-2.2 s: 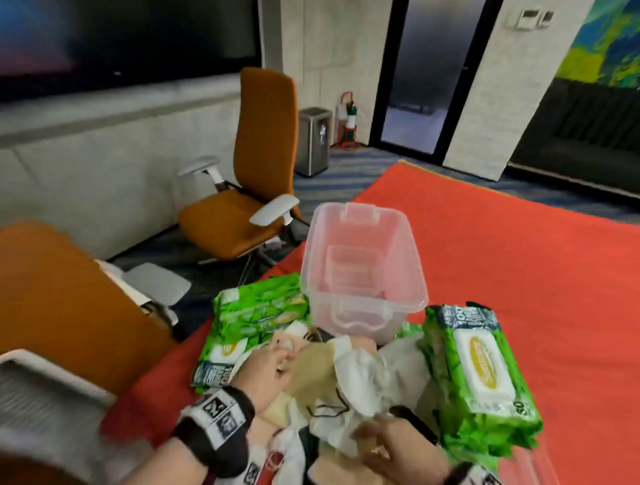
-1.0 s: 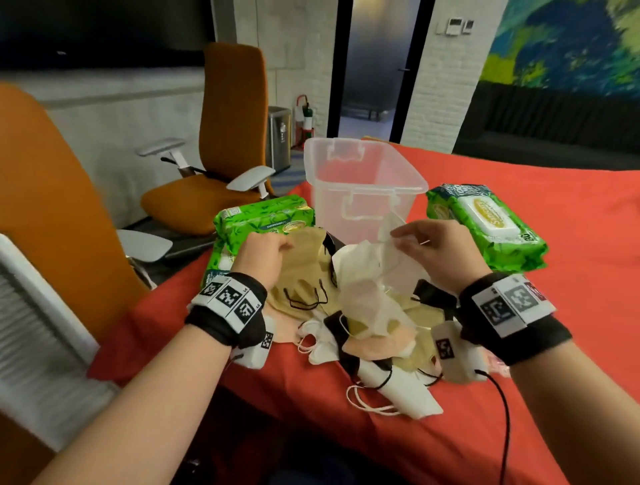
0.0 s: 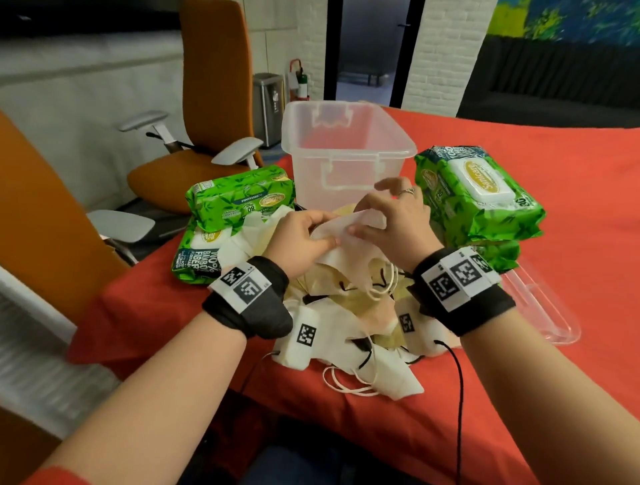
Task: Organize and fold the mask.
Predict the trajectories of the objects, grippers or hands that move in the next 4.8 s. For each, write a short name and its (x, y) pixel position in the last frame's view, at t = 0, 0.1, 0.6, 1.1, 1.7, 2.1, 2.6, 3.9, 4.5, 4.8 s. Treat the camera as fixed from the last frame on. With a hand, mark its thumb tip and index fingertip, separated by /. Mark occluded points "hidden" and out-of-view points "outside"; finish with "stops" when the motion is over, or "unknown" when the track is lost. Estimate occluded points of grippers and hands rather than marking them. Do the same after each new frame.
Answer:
tan mask with black loops: (311, 256) (315, 258) (336, 268) (330, 210) (315, 240) (318, 200) (327, 198) hidden hidden hidden
white mask: (350, 248) (351, 252) (352, 244) (344, 247) (368, 199) (310, 248) (314, 249) (320, 249) (315, 249) (289, 238)
left hand: (337, 239)/(347, 223) (336, 244)/(345, 226) (325, 234)/(324, 238) (342, 233)/(338, 189) (308, 214)/(318, 217) (306, 229)/(314, 218) (319, 232)/(321, 218) (308, 232)/(310, 205) (300, 250)/(315, 240) (268, 244)/(286, 213)
right hand: (347, 229)/(356, 215) (349, 234)/(357, 222) (356, 221)/(368, 217) (339, 225)/(347, 217) (389, 187)/(405, 196) (323, 214)/(325, 206) (332, 218)/(342, 213) (341, 215)/(348, 208) (333, 220)/(328, 200) (334, 318)/(336, 285)

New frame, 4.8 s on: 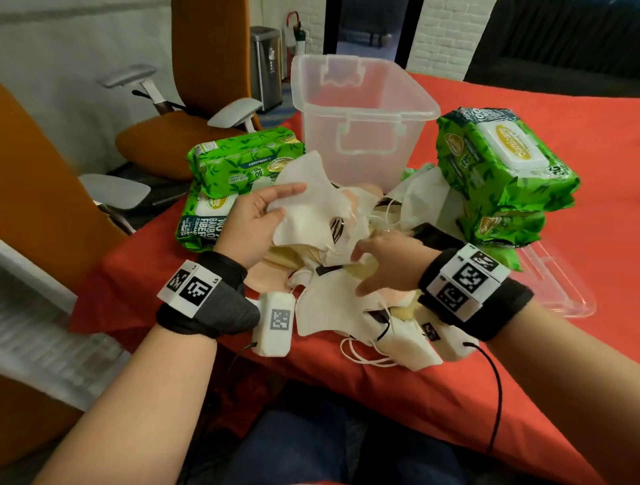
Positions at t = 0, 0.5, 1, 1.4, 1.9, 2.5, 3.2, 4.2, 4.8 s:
white mask: (308, 205) (301, 212) (312, 246) hidden hidden hidden hidden hidden hidden
white mask: (335, 303) (328, 292) (318, 200) (326, 218) (326, 227) (312, 214) (294, 216) hidden hidden
black mask: hidden hidden hidden hidden (341, 311) (341, 311) (351, 231) (286, 182) (303, 165)
pink mask: hidden hidden (361, 297) (361, 297) (361, 297) (361, 297) (368, 217) (314, 199) (294, 212)
tan mask with black loops: hidden hidden (371, 267) (371, 267) (371, 267) (371, 267) hidden (321, 169) (342, 216)
left hand: (282, 211)/(302, 178) (276, 218)/(299, 194) (312, 175)/(328, 202) (310, 212)/(321, 212) (315, 216)/(325, 196) (290, 204)/(308, 188) (286, 213)/(298, 195) (309, 185)/(320, 188) (321, 207)/(275, 142)
right hand: (351, 290)/(351, 256) (351, 284)/(360, 276) (326, 232)/(316, 221) (334, 187)/(342, 179) (323, 196)/(346, 166) (349, 216)/(351, 190) (372, 236)/(389, 238) (322, 184)/(319, 210) (336, 206)/(354, 190)

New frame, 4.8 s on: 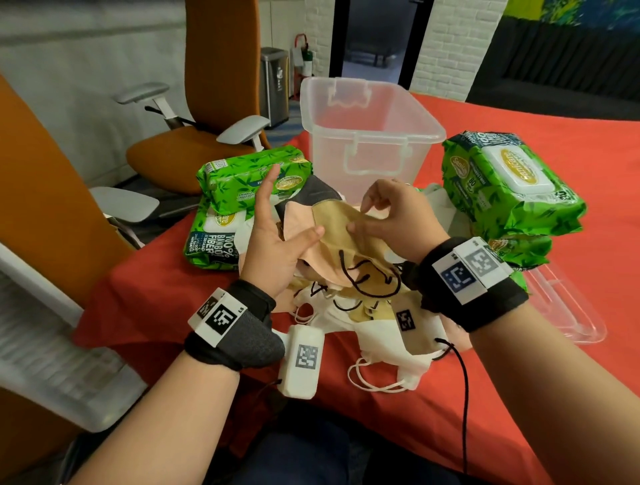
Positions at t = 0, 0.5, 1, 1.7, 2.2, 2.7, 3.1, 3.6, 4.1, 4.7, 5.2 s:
black mask: (315, 191) (306, 190) (308, 181) (318, 195) (325, 205) (335, 202) (373, 179) (380, 200) (329, 279) (329, 244) (328, 232)
pink mask: (305, 235) (321, 250) (297, 201) hidden hidden hidden hidden hidden hidden hidden hidden
tan mask with black loops: (352, 240) (366, 203) (342, 237) (340, 256) (335, 262) (338, 259) (336, 249) (320, 240) (306, 205) (297, 207) hidden
left hand: (329, 228)/(285, 164) (309, 224)/(316, 203) (320, 231)/(315, 203) (338, 250)/(342, 226) (337, 246)/(323, 190) (327, 237)/(335, 227) (322, 234)/(327, 221) (302, 231)/(315, 210) (314, 203)/(330, 214) (304, 224)/(314, 210) (326, 211)/(329, 208)
right hand: (344, 226)/(361, 212) (388, 180)/(385, 176) (347, 236)/(358, 230) (337, 236)/(336, 198) (332, 245)/(342, 233) (341, 209)/(353, 206) (388, 165)/(389, 163) (384, 170)/(405, 140) (315, 253)/(310, 220) (335, 223)/(346, 213) (346, 214)/(351, 199)

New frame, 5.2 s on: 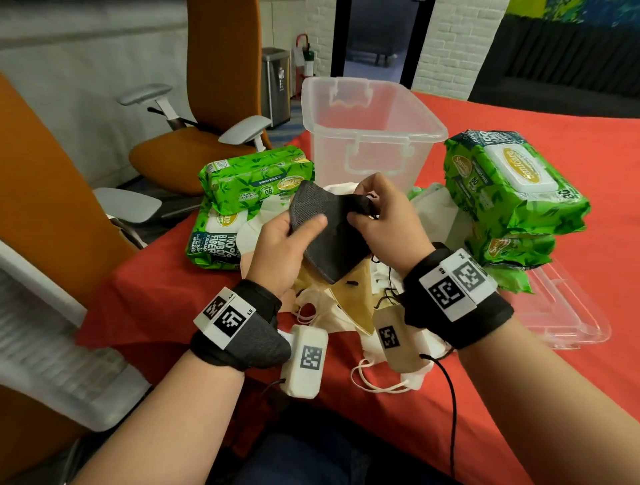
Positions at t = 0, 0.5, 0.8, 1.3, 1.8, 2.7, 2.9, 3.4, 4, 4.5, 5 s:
black mask: (330, 232) (336, 251) (337, 251) (343, 253) (349, 258) (329, 247) (328, 245) (320, 239) (303, 261) (326, 265) hidden
white mask: hidden hidden hidden hidden hidden hidden hidden (374, 196) (339, 231) (326, 235) (332, 251)
left hand: (327, 211)/(330, 208) (322, 236)/(313, 178) (329, 239)/(324, 187) (334, 240)/(336, 208) (346, 260)/(335, 197) (314, 246)/(319, 224) (311, 242)/(317, 223) (301, 221)/(308, 216) (299, 210)/(317, 215) (317, 227)/(321, 217) (315, 203)/(334, 216)
right hand: (348, 214)/(352, 199) (321, 209)/(333, 203) (321, 205)/(323, 190) (342, 216)/(349, 215) (339, 222)/(326, 181) (369, 224)/(351, 205) (375, 212)/(347, 209) (388, 167)/(397, 181) (354, 202)/(356, 192) (341, 220)/(335, 211) (325, 228)/(330, 189)

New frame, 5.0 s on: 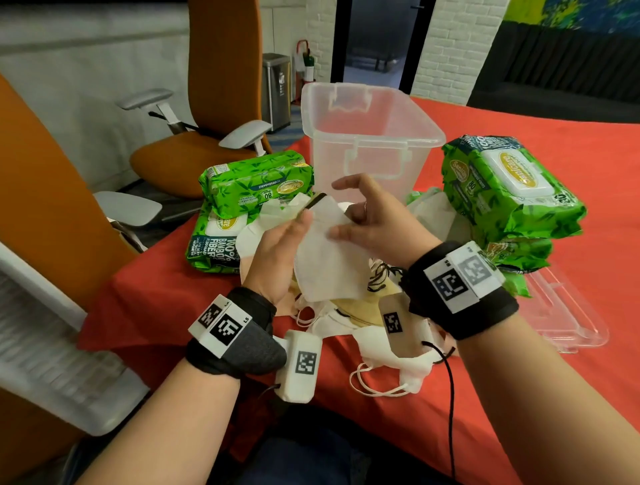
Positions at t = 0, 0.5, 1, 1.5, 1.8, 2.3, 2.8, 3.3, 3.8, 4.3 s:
white mask: (330, 255) (329, 249) (318, 257) (335, 223) (329, 223) (322, 232) (307, 217) (280, 223) (254, 229) (289, 231)
pink mask: hidden hidden hidden hidden hidden hidden hidden hidden (336, 246) (305, 280)
left hand: (313, 207)/(332, 220) (329, 244)/(308, 186) (315, 248)/(325, 223) (295, 209)/(314, 207) (319, 228)/(317, 203) (325, 230)/(322, 190) (286, 211)/(286, 177) (275, 222)/(273, 208) (251, 228)/(249, 213) (297, 217)/(306, 227)
right hand: (323, 232)/(329, 193) (318, 226)/(322, 202) (329, 241)/(324, 233) (348, 219)/(368, 177) (334, 214)/(336, 200) (310, 234)/(313, 201) (364, 238)/(363, 215) (354, 243)/(348, 237) (341, 283)/(334, 270) (322, 214)/(320, 202)

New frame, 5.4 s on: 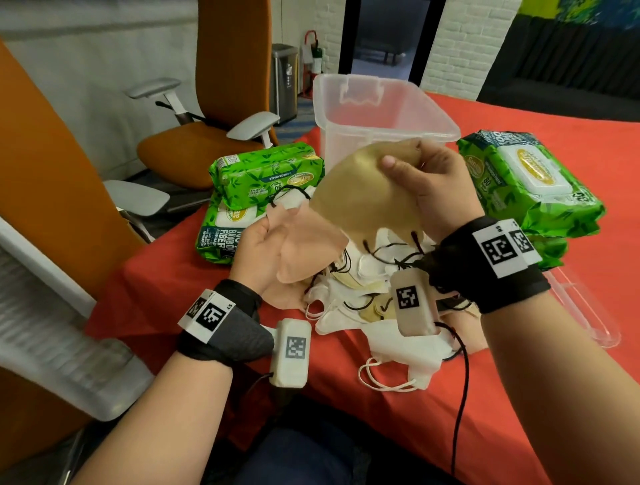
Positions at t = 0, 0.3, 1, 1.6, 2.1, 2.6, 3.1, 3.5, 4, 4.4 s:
white mask: hidden hidden (289, 240) (306, 196) (303, 195) (324, 204) (312, 229) hidden hidden hidden
tan mask with black loops: (368, 192) (346, 273) (346, 214) (364, 240) (334, 210) (342, 258) (396, 180) hidden hidden hidden
pink mask: (305, 240) (297, 226) (314, 180) (316, 219) (321, 246) (324, 240) (327, 234) (329, 229) (343, 247) (345, 247)
left hand: (284, 228)/(300, 210) (267, 212)/(281, 197) (278, 204)/(303, 217) (315, 227)/(312, 201) (307, 195)/(322, 210) (321, 235)/(330, 230) (296, 206)/(307, 197) (315, 233)/(323, 211) (326, 243)/(339, 228) (329, 257)/(339, 217)
right hand: (379, 162)/(384, 155) (331, 259)/(328, 244) (360, 185)/(363, 178) (362, 201)/(366, 197) (311, 225)/(319, 229) (336, 222)/(348, 213) (391, 168)/(403, 167) (335, 213)/(336, 207) (343, 219)/(355, 200) (339, 225)/(352, 183)

